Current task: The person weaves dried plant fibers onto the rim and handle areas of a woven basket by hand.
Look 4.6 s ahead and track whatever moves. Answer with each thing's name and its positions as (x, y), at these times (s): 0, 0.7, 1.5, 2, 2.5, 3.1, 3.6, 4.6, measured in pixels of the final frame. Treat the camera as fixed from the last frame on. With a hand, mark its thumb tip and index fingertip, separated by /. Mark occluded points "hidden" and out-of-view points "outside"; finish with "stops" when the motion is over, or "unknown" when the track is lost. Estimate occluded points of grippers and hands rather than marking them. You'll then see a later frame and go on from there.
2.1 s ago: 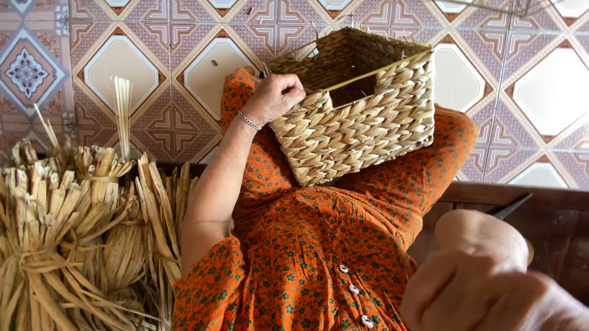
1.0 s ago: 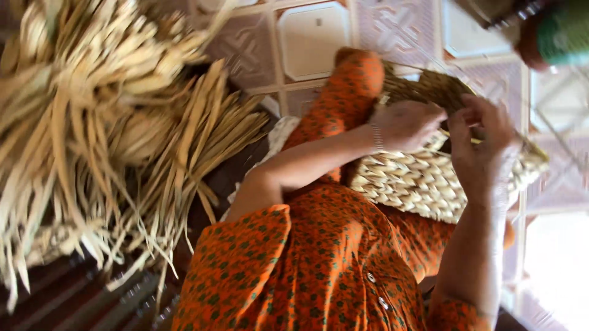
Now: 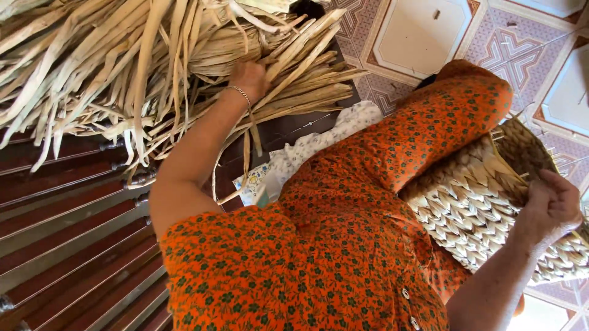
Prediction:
woven rectangular basket: (492, 207) (520, 182) outside stops
long dried fiber strand: (281, 60) (366, 12) outside outside outside outside (583, 107) (575, 185)
left hand: (267, 79)/(258, 77) (347, 40)/(352, 44) outside outside outside (564, 102)/(564, 97) (570, 79)/(563, 77) (480, 153)/(470, 148)
right hand: (539, 189)/(541, 179) (586, 136)/outside outside outside outside (575, 115)/outside outside outside

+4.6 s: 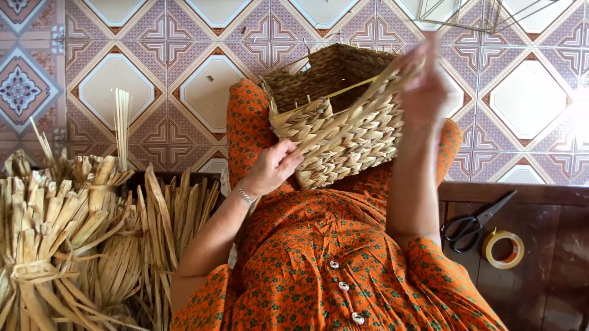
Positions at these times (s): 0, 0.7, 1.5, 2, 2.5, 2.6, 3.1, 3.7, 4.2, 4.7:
woven rectangular basket: (336, 115) (336, 115) (336, 115) (336, 115) (336, 115) (336, 115) (336, 115) (336, 115) (336, 115) (350, 99)
long dried fiber strand: (354, 112) (367, 117) (407, 139) (397, 130) (397, 139) (397, 138) (400, 154) (405, 153) (396, 148) (398, 139)
thin split fiber strip: hidden hidden (407, 152) (430, 185) (510, 269) (511, 246) stops
left hand: (298, 158)/(294, 160) (325, 167)/(329, 166) (324, 190)/(332, 195) (322, 154)/(331, 161) (317, 154)/(315, 150) (319, 159)/(318, 156) (310, 156)/(307, 156) (294, 120)/(286, 110) (321, 136)/(319, 138) (315, 97)/(313, 94)
right hand: (444, 60)/(445, 37) (364, 121)/(357, 118) (491, 84)/(476, 87) (544, 170)/(514, 170) (520, 231)/(563, 238) (500, 200)/(511, 190) (345, 162)/(345, 160) (363, 152)/(359, 155) (345, 151)/(344, 149) (366, 127)/(367, 131)

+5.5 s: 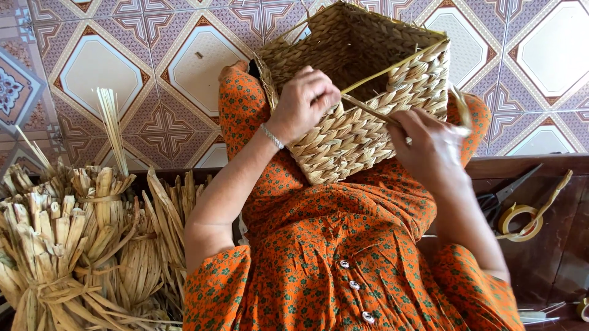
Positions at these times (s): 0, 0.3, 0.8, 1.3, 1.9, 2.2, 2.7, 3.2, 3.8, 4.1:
woven rectangular basket: (354, 92) (351, 96) (358, 91) (367, 87) (380, 78) (385, 78) (383, 77) (389, 77) (385, 82) (385, 83)
long dried fiber strand: (391, 120) (357, 50) (346, 90) (354, 95) (382, 100) (387, 105) (402, 112) (353, 170) (305, 72) (274, 54)
left hand: (341, 96)/(333, 97) (336, 105)/(337, 99) (341, 100)/(348, 73) (345, 98)/(347, 83) (375, 99)/(376, 76) (381, 108)/(382, 98) (380, 102)/(375, 100) (379, 102)/(376, 98) (271, 36)/(281, 39) (214, 22)/(225, 21)
right hand: (392, 124)/(397, 122) (367, 52)/(367, 51) (369, 46)/(369, 40) (401, 124)/(412, 109) (384, 108)/(390, 104) (387, 118)/(394, 123) (389, 153)/(408, 156) (392, 226)/(378, 197) (385, 109)/(394, 104) (385, 108)/(394, 83)

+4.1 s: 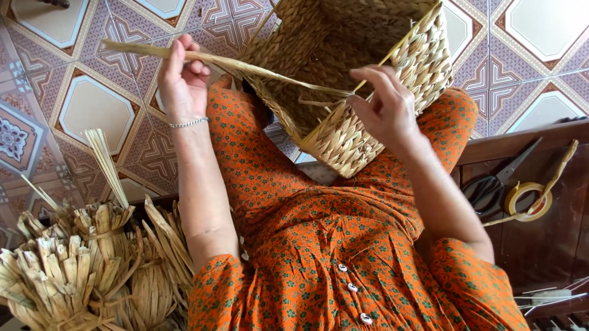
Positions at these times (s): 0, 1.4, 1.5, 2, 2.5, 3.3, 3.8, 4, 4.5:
long dried fiber strand: (235, 64) (254, 58) (254, 58) (304, 49) (276, 88) (281, 99) (285, 74) (278, 89) (348, 112)
left hand: (174, 43)/(185, 40) (151, 21)/(179, 28) (165, 27)/(203, 39) (323, 87)/(319, 64) (329, 88)/(331, 85) (343, 105)/(342, 98) (337, 103)/(340, 97) (341, 102)/(343, 97) (337, 98)/(335, 91)
right hand: (354, 99)/(357, 73) (387, 113)/(396, 106) (413, 112)/(420, 103) (393, 141)/(386, 147) (348, 110)/(365, 104) (354, 114)/(365, 111) (355, 109)/(355, 106) (350, 107)/(351, 108) (404, 188)/(404, 187)

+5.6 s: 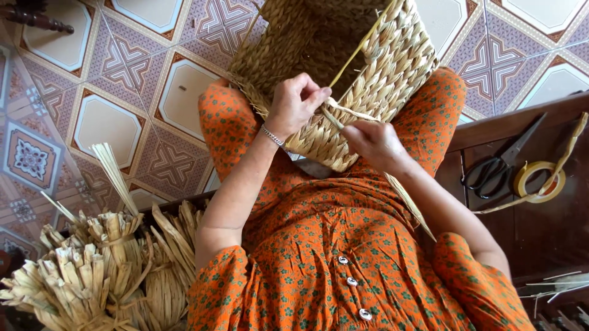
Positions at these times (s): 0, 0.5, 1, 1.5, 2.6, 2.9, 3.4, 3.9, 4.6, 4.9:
long dried fiber strand: (339, 124) (338, 122) (305, 62) (307, 80) (299, 79) (305, 85) (289, 67) (296, 79) (283, 73) (277, 81)
left hand: (328, 89)/(317, 96) (321, 94)/(322, 86) (323, 83)/(319, 81) (326, 93)/(325, 89) (307, 94)/(314, 85) (305, 96)/(316, 90) (267, 61)/(264, 64) (261, 60)/(282, 68) (300, 87)/(300, 81) (300, 92)/(293, 80)
right hand: (344, 131)/(344, 138) (355, 151)/(358, 146) (339, 76)/(336, 72) (340, 96)/(344, 95) (337, 81)/(338, 79) (332, 105)/(338, 92) (337, 115)/(319, 104) (332, 114)/(316, 105) (333, 112)/(319, 102) (329, 115)/(316, 106)

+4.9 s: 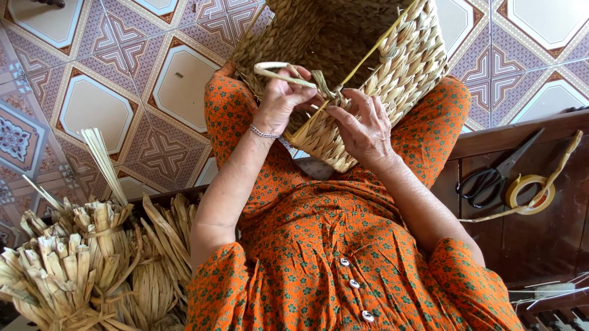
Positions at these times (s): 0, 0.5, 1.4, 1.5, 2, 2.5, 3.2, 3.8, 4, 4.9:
long dried fiber strand: (290, 77) (294, 81) (302, 75) (303, 71) (300, 83) (340, 112) (338, 95) (273, 62) (277, 64) (279, 52)
left hand: (311, 91)/(305, 78) (317, 94)/(307, 80) (323, 102)/(322, 88) (326, 99)/(324, 86) (323, 98)/(321, 86) (307, 83)/(324, 64) (295, 65)/(295, 50) (221, 40)/(216, 41) (226, 36)/(244, 49) (310, 88)/(309, 75)
right hand: (340, 117)/(329, 106) (341, 116)/(335, 106) (337, 115)/(340, 107) (339, 115)/(340, 107) (336, 109)/(345, 106) (432, 158)/(429, 162) (438, 144)/(444, 144) (357, 123)/(328, 105) (354, 120)/(328, 103) (352, 126)/(328, 105)

